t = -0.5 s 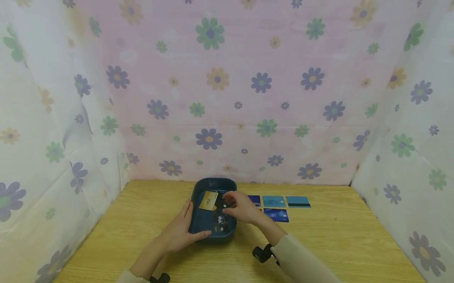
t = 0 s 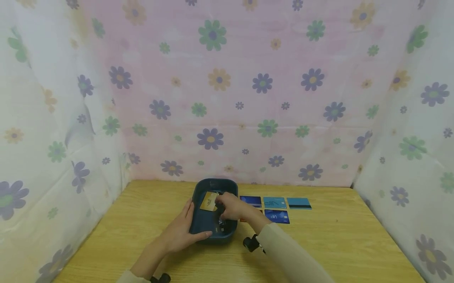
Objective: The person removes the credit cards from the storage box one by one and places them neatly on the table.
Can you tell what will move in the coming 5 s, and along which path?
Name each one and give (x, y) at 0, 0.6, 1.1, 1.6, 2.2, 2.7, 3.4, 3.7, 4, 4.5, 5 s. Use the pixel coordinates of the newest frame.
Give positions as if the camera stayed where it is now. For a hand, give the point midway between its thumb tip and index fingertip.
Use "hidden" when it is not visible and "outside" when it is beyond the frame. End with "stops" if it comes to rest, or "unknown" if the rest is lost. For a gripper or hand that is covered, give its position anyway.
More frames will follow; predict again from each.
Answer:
black VIP card: (221, 224) (219, 224) (220, 225) (221, 226) (219, 226) (219, 225) (218, 221) (219, 218) (221, 215) (225, 212) (231, 212)
right hand: (213, 210) (214, 220) (214, 220) (210, 217) (209, 215) (212, 216) (217, 210) (219, 208) (221, 206) (227, 205) (234, 204)

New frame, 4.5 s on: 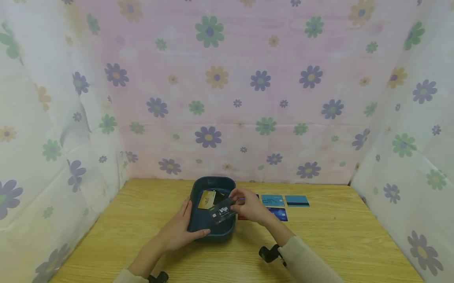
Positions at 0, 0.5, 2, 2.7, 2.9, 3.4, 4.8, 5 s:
black VIP card: (223, 211) (229, 210) (257, 204) (273, 208) (280, 210) (290, 212) (301, 214) (301, 213)
right hand: (225, 203) (232, 202) (259, 198) (276, 203) (283, 205) (292, 207) (303, 210) (303, 210)

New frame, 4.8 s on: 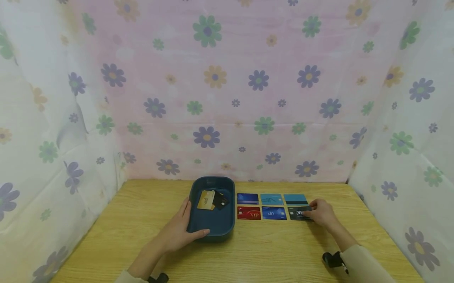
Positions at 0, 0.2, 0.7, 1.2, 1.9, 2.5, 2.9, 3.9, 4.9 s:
right hand: (302, 209) (301, 209) (301, 210) (300, 210) (299, 206) (281, 210) (265, 213) (229, 214) (200, 205)

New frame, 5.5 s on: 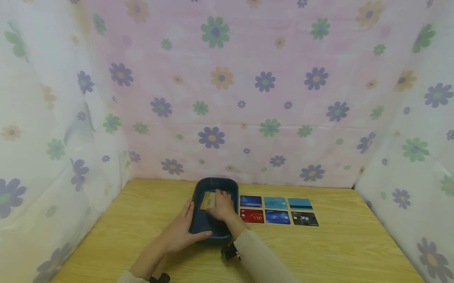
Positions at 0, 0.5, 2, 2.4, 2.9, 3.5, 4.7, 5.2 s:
right hand: (207, 199) (206, 201) (205, 209) (207, 205) (209, 198) (209, 198) (209, 195) (210, 192)

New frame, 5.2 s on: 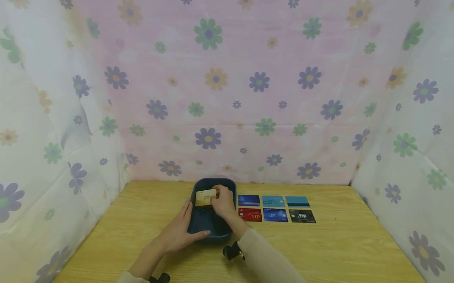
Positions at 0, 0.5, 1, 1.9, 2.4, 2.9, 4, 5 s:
gold VIP card: (206, 197) (210, 199) (215, 201) (225, 207) (228, 209) (235, 210) (250, 215) (251, 230)
right hand: (207, 192) (211, 194) (217, 196) (226, 201) (230, 203) (236, 205) (252, 211) (252, 227)

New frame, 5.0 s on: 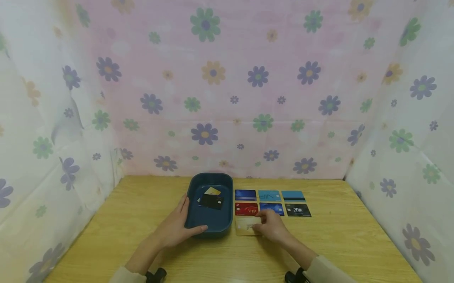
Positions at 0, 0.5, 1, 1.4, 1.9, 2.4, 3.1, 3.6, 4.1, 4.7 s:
right hand: (249, 223) (247, 224) (246, 224) (247, 225) (246, 227) (247, 225) (235, 209) (220, 205) (206, 205) (204, 198)

